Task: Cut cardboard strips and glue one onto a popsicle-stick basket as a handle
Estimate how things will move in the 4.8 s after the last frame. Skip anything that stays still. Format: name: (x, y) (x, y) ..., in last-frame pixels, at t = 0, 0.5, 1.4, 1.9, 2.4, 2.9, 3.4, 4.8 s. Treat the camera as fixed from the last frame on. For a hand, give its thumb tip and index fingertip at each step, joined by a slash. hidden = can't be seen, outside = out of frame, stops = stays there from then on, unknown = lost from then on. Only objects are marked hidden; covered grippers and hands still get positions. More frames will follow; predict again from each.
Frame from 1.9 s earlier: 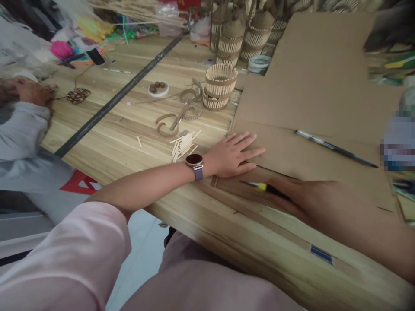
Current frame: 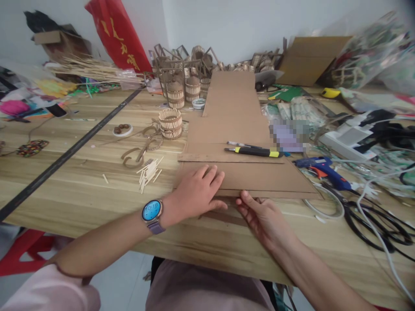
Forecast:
black and yellow utility knife: (255, 151) (255, 151) (255, 151) (255, 151) (255, 151) (255, 151) (255, 151) (318, 219)
large cardboard sheet: (232, 136) (232, 137) (230, 135) (230, 136) (228, 140) (228, 142) (225, 142) (224, 145)
cardboard strip with small blue patch: (228, 219) (228, 219) (228, 219) (228, 221) (233, 222) (221, 162) stops
left hand: (226, 207)/(221, 174) (224, 196)/(224, 171) (215, 179)/(223, 172) (209, 225)/(213, 222) (215, 219)/(217, 220) (229, 218)/(229, 188) (209, 212)/(224, 203) (214, 245)/(229, 219)
right hand: (240, 192)/(240, 198) (240, 193)/(240, 201) (277, 188)/(263, 172) (275, 196)/(261, 182) (267, 209)/(251, 194) (264, 217)/(248, 201) (300, 221)/(275, 204) (312, 213)/(297, 221)

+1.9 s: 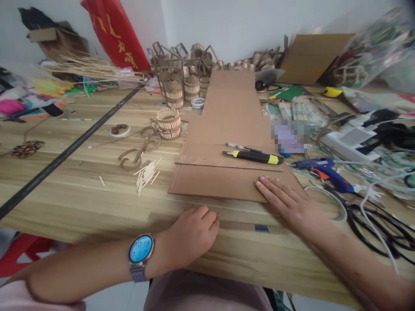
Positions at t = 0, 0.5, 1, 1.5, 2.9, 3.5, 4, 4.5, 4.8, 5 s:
black and yellow utility knife: (254, 156) (254, 156) (254, 156) (254, 156) (324, 229) (407, 267) (367, 232) (365, 241) (363, 251) (358, 253)
large cardboard sheet: (230, 136) (227, 141) (228, 142) (225, 143) stops
cardboard strip with small blue patch: (227, 225) (232, 227) (221, 163) stops
left hand: (208, 229)/(212, 226) (214, 224)/(216, 225) (228, 222)/(229, 191) (207, 216)/(224, 207) (213, 249)/(228, 222) (212, 244)/(231, 223) (212, 235)/(233, 221) (212, 239)/(227, 222) (250, 240)/(248, 224) (282, 237)/(295, 220)
right hand: (276, 199)/(261, 185) (268, 212)/(251, 197) (264, 221)/(248, 204) (301, 225)/(276, 208) (316, 219)/(299, 225) (362, 255)/(370, 276) (351, 243)/(328, 222) (354, 253)/(326, 226) (352, 260)/(322, 232) (351, 263)/(322, 235)

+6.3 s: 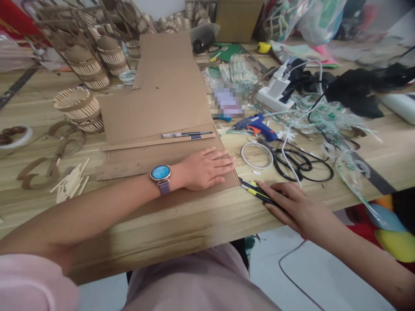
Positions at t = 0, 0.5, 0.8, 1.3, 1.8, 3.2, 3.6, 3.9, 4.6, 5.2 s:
black and yellow utility knife: (263, 195) (260, 198) (258, 201) (252, 203) (247, 206) (241, 199) (232, 204) (228, 204) (217, 208) (203, 214)
right hand: (269, 204)/(255, 183) (268, 208)/(256, 186) (266, 211)/(257, 185) (261, 213)/(255, 190) (255, 217)/(247, 192) (248, 209)/(238, 184) (238, 211)/(229, 186) (235, 213)/(225, 188) (222, 218)/(215, 195) (213, 224)/(206, 202)

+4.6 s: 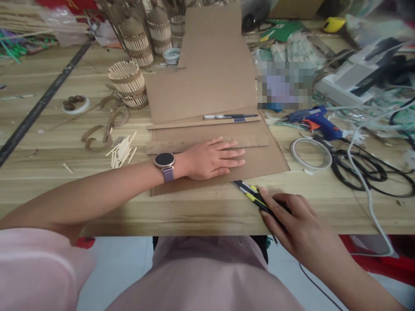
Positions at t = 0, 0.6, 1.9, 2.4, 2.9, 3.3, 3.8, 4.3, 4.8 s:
black and yellow utility knife: (259, 200) (243, 202) (231, 201) (219, 204) (197, 205) (192, 204) (192, 199) (188, 207) (186, 212)
right hand: (264, 210)/(258, 186) (254, 214)/(248, 192) (236, 216)/(232, 189) (226, 218)/(221, 192) (205, 217)/(201, 197) (201, 215)/(197, 195) (203, 210)/(196, 192) (197, 219)/(193, 199) (193, 225)/(192, 202)

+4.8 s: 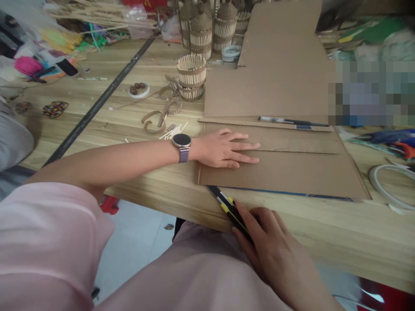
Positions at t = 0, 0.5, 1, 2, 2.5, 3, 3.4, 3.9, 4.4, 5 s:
black and yellow utility knife: (231, 211) (227, 202) (223, 205) (225, 197) (222, 204) (226, 205) (227, 199) (217, 202) (218, 197) (312, 128)
large cardboard sheet: (271, 97) (271, 95) (275, 95) (275, 95) (275, 95) (278, 95) stops
left hand: (237, 168)/(257, 162) (235, 164)/(255, 161) (235, 165)/(255, 161) (235, 166)/(253, 161) (236, 165)/(255, 160) (231, 154)/(250, 151) unknown
right hand: (239, 227)/(237, 203) (234, 212)/(229, 194) (229, 214)/(225, 196) (235, 206)/(225, 191) (230, 219)/(225, 199) (233, 217)/(228, 197) (235, 209)/(227, 191) (223, 213)/(219, 197) (228, 210)/(217, 195) (321, 140)/(321, 121)

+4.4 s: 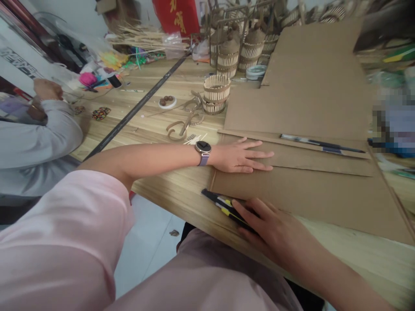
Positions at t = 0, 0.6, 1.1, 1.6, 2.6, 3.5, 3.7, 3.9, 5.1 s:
black and yellow utility knife: (231, 210) (342, 152) (367, 62) stops
large cardboard sheet: (305, 115) (307, 117) (321, 111) (331, 107) (294, 116) (348, 73) (320, 80) (304, 84) (357, 20)
left hand: (249, 170)/(270, 170) (257, 174)/(260, 158) (258, 184)/(270, 178) (256, 169)/(272, 169) (241, 187)/(250, 182) (283, 120)/(296, 117) (273, 123)/(283, 120) (271, 132)/(271, 128) unknown
right hand: (240, 225)/(230, 208) (354, 167)/(355, 146) (310, 229)/(289, 216) (309, 197)/(297, 191) (347, 128)/(352, 127) outside (389, 72)/(401, 67) (355, 83)/(367, 76) outside

